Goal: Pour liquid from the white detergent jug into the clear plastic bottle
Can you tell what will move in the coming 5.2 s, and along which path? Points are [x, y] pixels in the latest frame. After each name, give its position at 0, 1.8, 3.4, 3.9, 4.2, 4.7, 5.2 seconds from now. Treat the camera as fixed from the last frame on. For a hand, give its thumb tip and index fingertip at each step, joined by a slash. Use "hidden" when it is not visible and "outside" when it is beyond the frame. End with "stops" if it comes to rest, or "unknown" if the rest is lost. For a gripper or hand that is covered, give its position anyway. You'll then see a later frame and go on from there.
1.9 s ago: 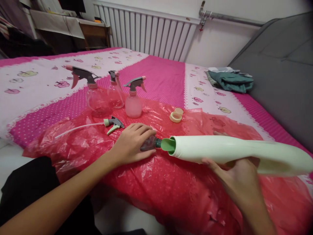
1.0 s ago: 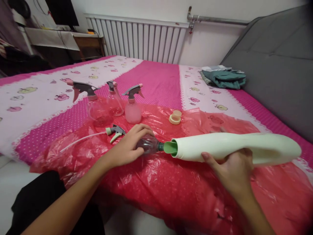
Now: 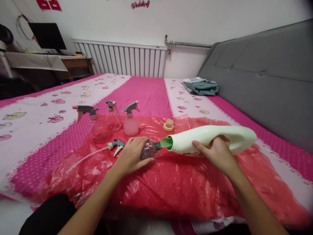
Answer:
white detergent jug: [212, 139] [184, 134] [184, 135] [180, 134] [184, 135] [189, 138] [190, 137]
clear plastic bottle with green neck: [147, 149] [141, 150] [141, 151] [140, 151] [140, 152] stops
left hand: [153, 157]/[152, 142] [147, 156]/[141, 138] [145, 159]/[137, 137] [144, 158]/[135, 139] [145, 160]/[138, 140] [146, 162]/[138, 141] [145, 161]/[136, 140]
right hand: [193, 138]/[199, 130] [195, 110]/[187, 120] [192, 111]/[181, 120] [182, 108]/[178, 121] unknown

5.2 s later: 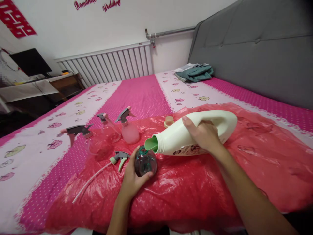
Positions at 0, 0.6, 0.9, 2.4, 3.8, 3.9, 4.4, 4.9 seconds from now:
left hand: [152, 170]/[138, 148] [151, 168]/[135, 145] [150, 168]/[135, 145] [149, 167]/[131, 146] [150, 166]/[136, 146] [150, 166]/[138, 147] stops

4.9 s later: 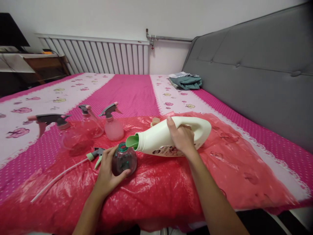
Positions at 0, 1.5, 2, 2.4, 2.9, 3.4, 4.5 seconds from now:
right hand: [166, 115]/[166, 127] [168, 114]/[165, 127] [166, 115]/[166, 128] [166, 115]/[166, 129] [165, 116]/[165, 127] [161, 146]/[163, 129] [165, 147]/[165, 131]

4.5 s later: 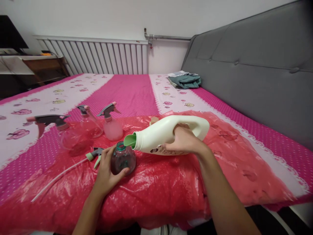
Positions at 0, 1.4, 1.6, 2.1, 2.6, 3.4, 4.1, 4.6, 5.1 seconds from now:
right hand: [163, 145]/[164, 130] [164, 146]/[165, 132] [167, 146]/[166, 134] [166, 145]/[165, 131] [164, 146]/[164, 131] [168, 146]/[166, 133] [177, 145]/[165, 131] stops

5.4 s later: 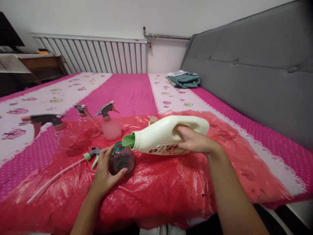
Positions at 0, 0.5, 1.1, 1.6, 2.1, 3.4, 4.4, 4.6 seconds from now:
right hand: [178, 144]/[165, 132] [176, 143]/[165, 132] [169, 143]/[165, 133] [172, 145]/[165, 134] [168, 144]/[164, 132] [170, 144]/[164, 132] [174, 144]/[163, 131] [173, 144]/[164, 132]

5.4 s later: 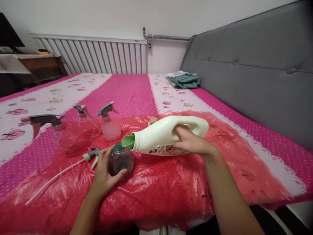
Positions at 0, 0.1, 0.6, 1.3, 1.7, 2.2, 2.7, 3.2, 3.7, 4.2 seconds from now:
right hand: [174, 144]/[162, 130] [174, 144]/[162, 130] [176, 144]/[164, 131] [174, 143]/[164, 131] [173, 143]/[163, 131] [173, 143]/[163, 131] [173, 144]/[163, 131] [171, 143]/[162, 131] [166, 143]/[163, 132] [164, 141]/[162, 131]

